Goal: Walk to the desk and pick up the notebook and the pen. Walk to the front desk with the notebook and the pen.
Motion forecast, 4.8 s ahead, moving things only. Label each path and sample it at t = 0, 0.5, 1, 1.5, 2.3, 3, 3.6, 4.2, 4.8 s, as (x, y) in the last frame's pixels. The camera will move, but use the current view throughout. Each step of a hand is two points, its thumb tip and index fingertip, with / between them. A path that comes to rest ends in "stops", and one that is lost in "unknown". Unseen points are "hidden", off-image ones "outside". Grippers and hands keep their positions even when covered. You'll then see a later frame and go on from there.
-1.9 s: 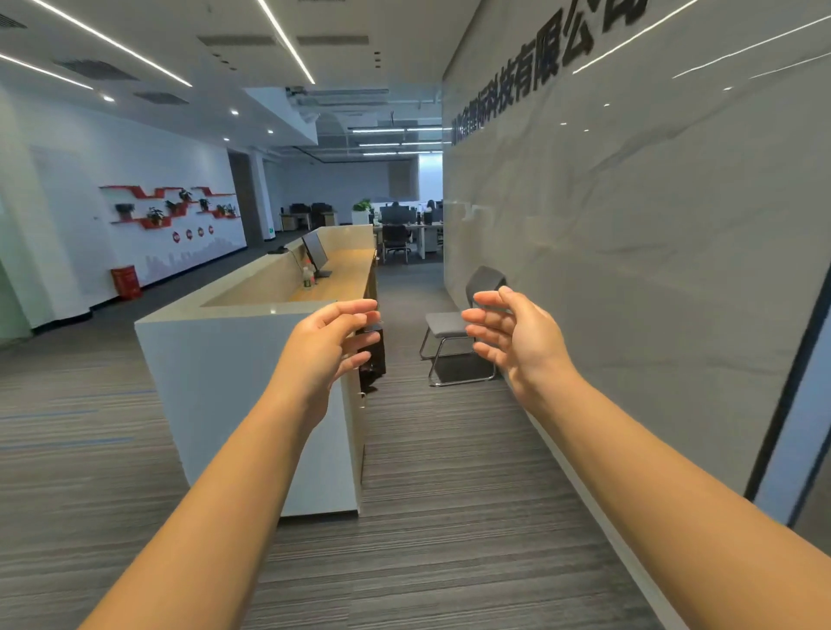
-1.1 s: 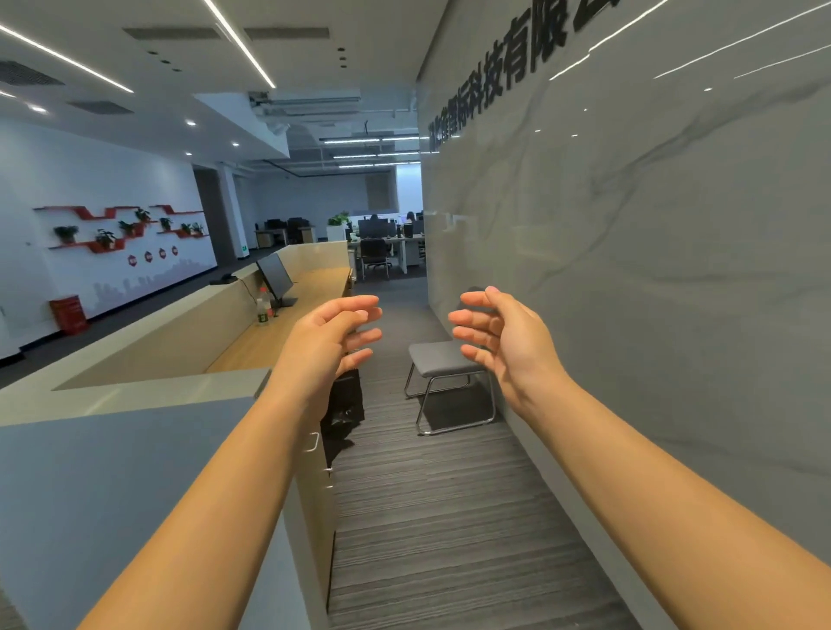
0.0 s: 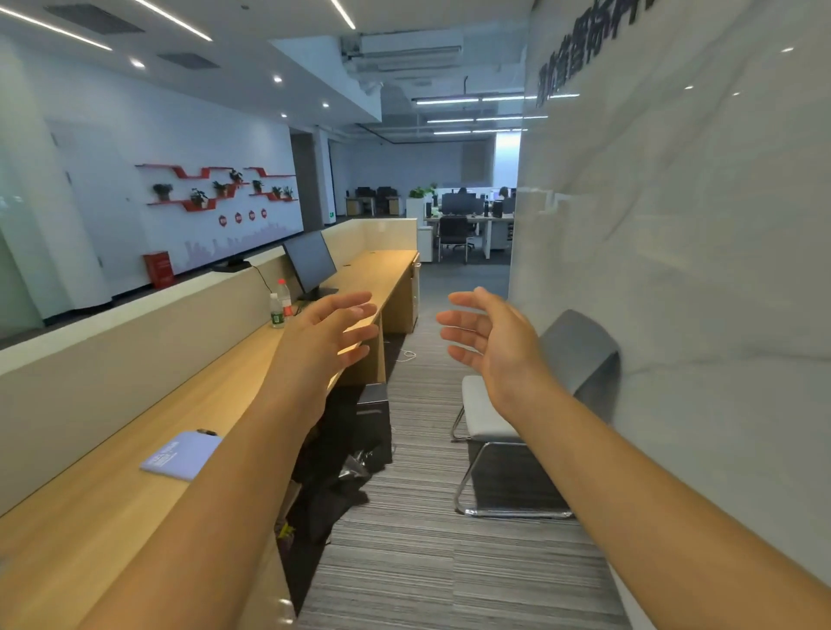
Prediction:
purple spiral notebook: (186, 456) (186, 456) (186, 456) (186, 456) (194, 455) (182, 440) (121, 377) (177, 355) (332, 502)
clear pen with black cap: (208, 434) (208, 434) (208, 434) (208, 434) (218, 433) (211, 422) (144, 352) (117, 370) (169, 574)
left hand: (363, 304)/(373, 292) (364, 275)/(374, 268) (263, 309)/(268, 300) (192, 334)/(193, 327) (175, 458)/(168, 472) (163, 441)/(154, 446) (94, 385)/(84, 388) (177, 367)/(154, 368) (419, 541)/(392, 557)
right hand: (479, 288)/(449, 296) (423, 258)/(407, 265) (310, 291)/(300, 297) (226, 320)/(219, 322) (210, 423)/(210, 424) (202, 420)/(204, 417) (136, 342)/(124, 344) (113, 347)/(99, 351) (195, 515)/(166, 548)

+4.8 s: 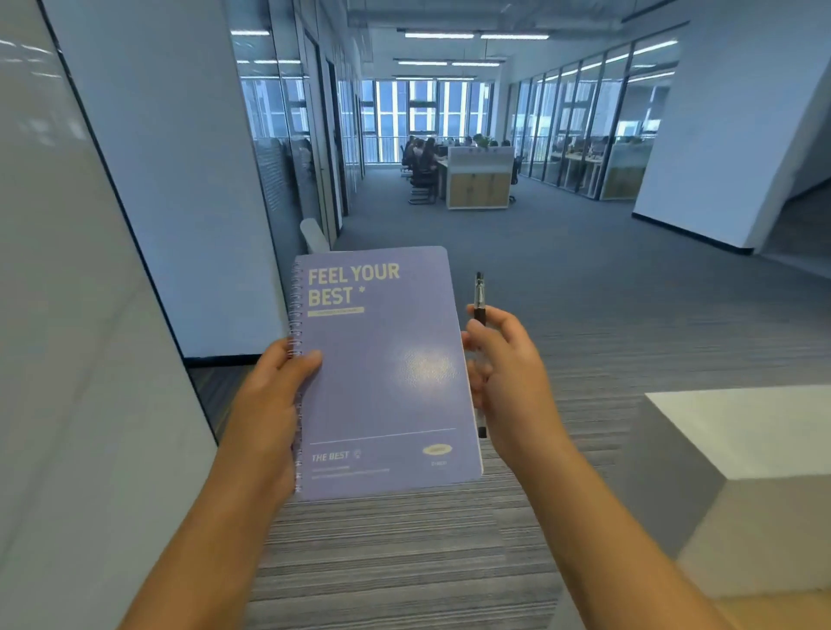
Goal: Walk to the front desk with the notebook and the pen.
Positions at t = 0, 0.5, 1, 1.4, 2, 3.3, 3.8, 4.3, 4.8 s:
purple spiral notebook: (386, 372) (383, 261) (478, 198) (547, 171) (696, 170) outside outside hidden hidden
clear pen with black cap: (480, 355) (448, 257) (529, 209) (588, 184) (746, 179) outside outside outside hidden
left hand: (312, 354)/(329, 335) (347, 242)/(358, 236) (454, 189)/(462, 186) (534, 166)/(540, 162) (685, 163)/(695, 161) outside outside unknown
right hand: (466, 327)/(459, 311) (447, 232)/(439, 226) (531, 198)/(525, 191) (591, 176)/(591, 169) (753, 171)/(755, 163) outside outside unknown

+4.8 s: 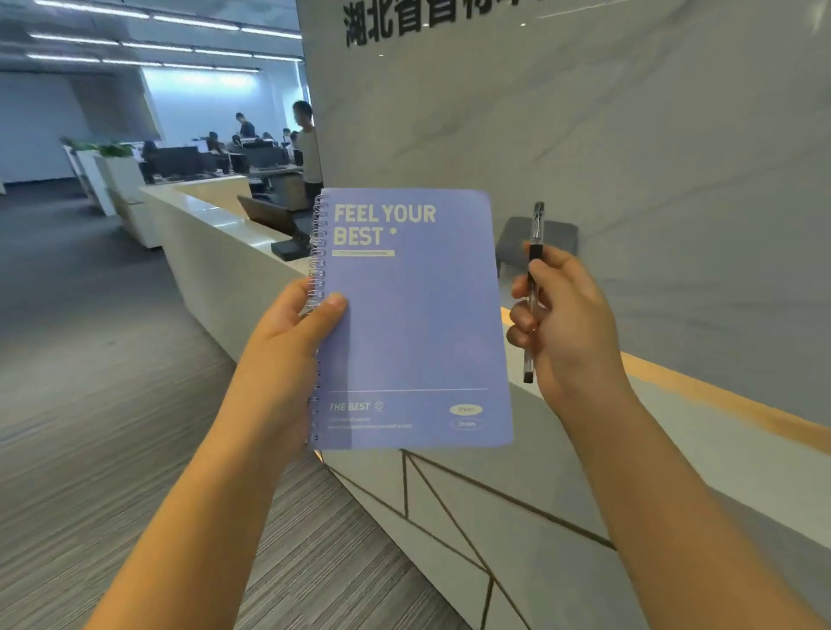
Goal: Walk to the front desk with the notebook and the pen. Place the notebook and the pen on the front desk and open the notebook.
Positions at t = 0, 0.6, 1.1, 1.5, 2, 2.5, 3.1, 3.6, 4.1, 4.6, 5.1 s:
purple spiral notebook: (412, 318) (492, 278) (502, 345) (504, 349) (499, 346) (503, 353) (498, 341) (466, 324) (469, 333) stops
clear pen with black cap: (534, 292) (567, 271) (580, 340) (598, 375) (585, 367) hidden hidden (583, 368) (583, 368) (589, 373) (548, 353)
left hand: (336, 293)/(353, 277) (461, 262)/(471, 253) (484, 324)/(493, 313) (485, 329)/(505, 317) (533, 353)/(529, 335) (526, 367)/(528, 364) (521, 306)/(555, 276) (423, 296)/(444, 290) (431, 310)/(442, 304) (455, 267)/(468, 264) (422, 285)/(430, 284)
right hand: (531, 265)/(519, 243) (576, 263)/(574, 249) (591, 331)/(594, 325) (610, 363)/(612, 375) (591, 340)/(607, 354) (576, 329)/(582, 334) (574, 320)/(582, 324) (538, 313)/(543, 317) (543, 317)/(549, 320) (605, 353)/(628, 357) (561, 347)/(555, 357)

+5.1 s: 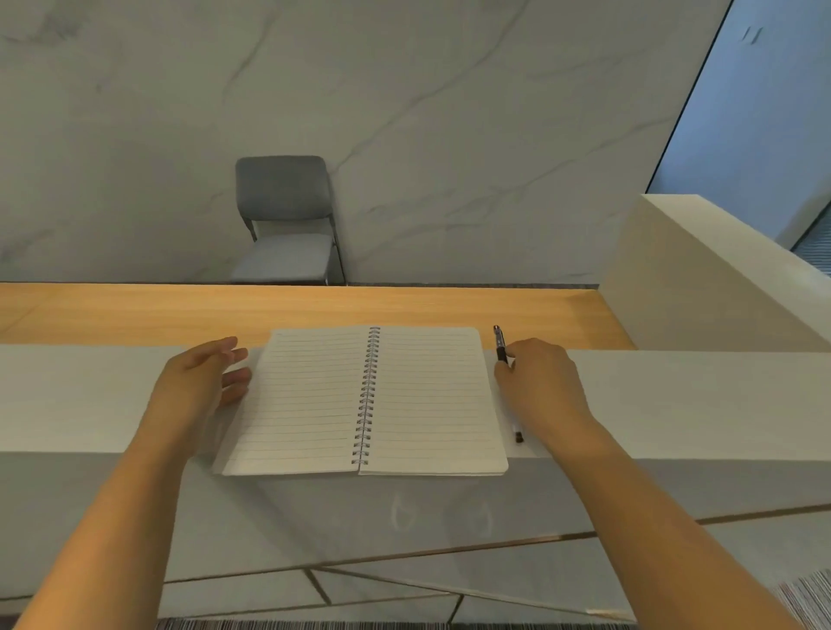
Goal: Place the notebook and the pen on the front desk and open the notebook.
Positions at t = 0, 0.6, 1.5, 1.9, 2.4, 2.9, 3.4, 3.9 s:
purple spiral notebook: (366, 397) (366, 397) (368, 396) (360, 400) (326, 405) stops
left hand: (227, 352)/(237, 339) (224, 362)/(239, 348) (266, 425)/(268, 389) (257, 428)/(258, 390) (217, 429)/(226, 390) (220, 421)/(227, 387) stops
right hand: (510, 362)/(505, 377) (501, 369)/(511, 399) (439, 423)/(441, 405) (431, 427)/(434, 421) (395, 434)/(402, 426) (397, 430)/(407, 434) (394, 430)/(404, 425) (395, 429)/(406, 422)

